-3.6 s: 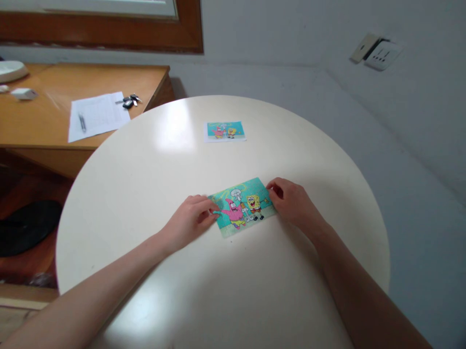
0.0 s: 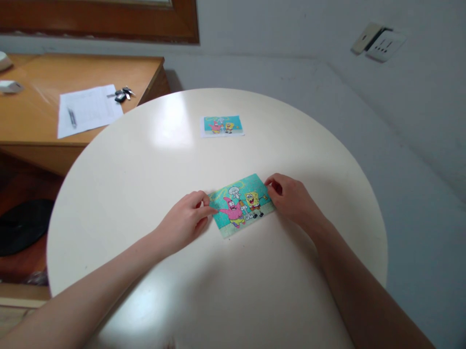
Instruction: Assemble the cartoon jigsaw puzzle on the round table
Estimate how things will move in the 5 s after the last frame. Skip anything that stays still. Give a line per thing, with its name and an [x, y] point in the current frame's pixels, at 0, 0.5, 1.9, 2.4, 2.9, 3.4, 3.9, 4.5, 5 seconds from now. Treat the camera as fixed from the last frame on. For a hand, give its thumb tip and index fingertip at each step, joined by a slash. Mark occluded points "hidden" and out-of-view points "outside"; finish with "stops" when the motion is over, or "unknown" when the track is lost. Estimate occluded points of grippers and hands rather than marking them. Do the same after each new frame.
SpongeBob cartoon jigsaw puzzle: [240, 205] [240, 205] [240, 205] [240, 205] [240, 205] [240, 205] [240, 203] [239, 200] [236, 195]
left hand: [210, 212]/[218, 216] [207, 212]/[215, 218] [208, 215]/[214, 220] [206, 214]/[213, 220] [199, 209]/[211, 211] [193, 200]/[205, 201] [222, 238]/[223, 192] [217, 226]/[220, 184] [213, 220]/[212, 176]
right hand: [271, 188]/[264, 188] [271, 188]/[264, 188] [271, 188]/[264, 188] [270, 188]/[264, 188] [269, 188]/[262, 188] [237, 238]/[225, 201] [228, 228]/[222, 195] [262, 217]/[257, 171] [256, 207]/[253, 170]

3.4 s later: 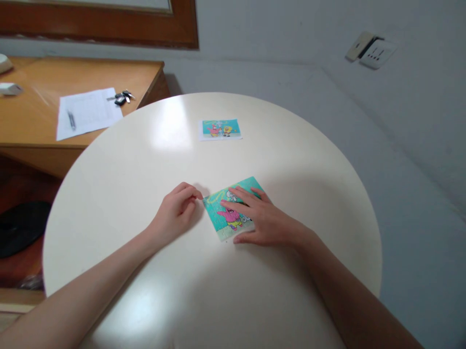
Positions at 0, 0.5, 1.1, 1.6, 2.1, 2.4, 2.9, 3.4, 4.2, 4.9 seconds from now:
SpongeBob cartoon jigsaw puzzle: [237, 207] [237, 205] [236, 202] [233, 198] [229, 189] [227, 179] [226, 162] stops
left hand: [191, 202]/[202, 203] [220, 240]/[221, 194] [215, 228]/[218, 186] [210, 222]/[210, 178] [210, 213]/[206, 171] [207, 198]/[202, 164] [211, 177]/[204, 148] [217, 205]/[216, 168] [221, 230]/[227, 202] [188, 148]/[192, 145]
right hand: [234, 240]/[222, 203] [225, 230]/[220, 198] [259, 219]/[254, 174] [254, 209]/[250, 173] [246, 201]/[246, 173] [242, 191]/[247, 168] [239, 174]/[244, 156] [244, 190]/[248, 157] [234, 223]/[228, 197] [255, 151]/[246, 145]

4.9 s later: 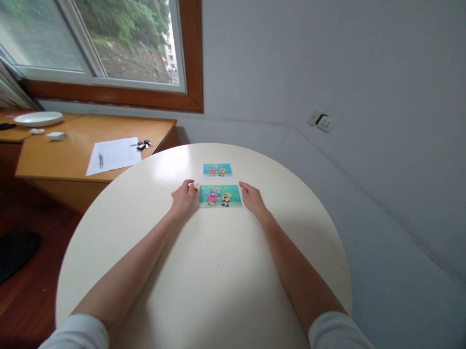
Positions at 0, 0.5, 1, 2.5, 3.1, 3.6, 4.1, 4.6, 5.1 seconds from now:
left hand: [191, 184]/[194, 182] [195, 192]/[200, 190] [194, 193]/[200, 191] [214, 202]/[212, 189] [210, 201]/[204, 189] [213, 203]/[206, 190] [224, 212]/[221, 198] [217, 204]/[206, 191] [215, 205]/[202, 193]
right hand: [244, 188]/[238, 183] [245, 191]/[235, 187] [244, 192]/[235, 188] [218, 203]/[218, 191] [221, 198]/[223, 187] stops

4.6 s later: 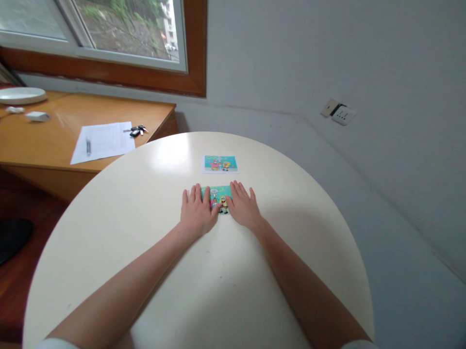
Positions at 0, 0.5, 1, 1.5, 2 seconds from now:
left hand: [219, 203]/[207, 187] [217, 204]/[202, 189] [224, 205]/[211, 190] [228, 211]/[227, 201] [224, 202]/[229, 209]

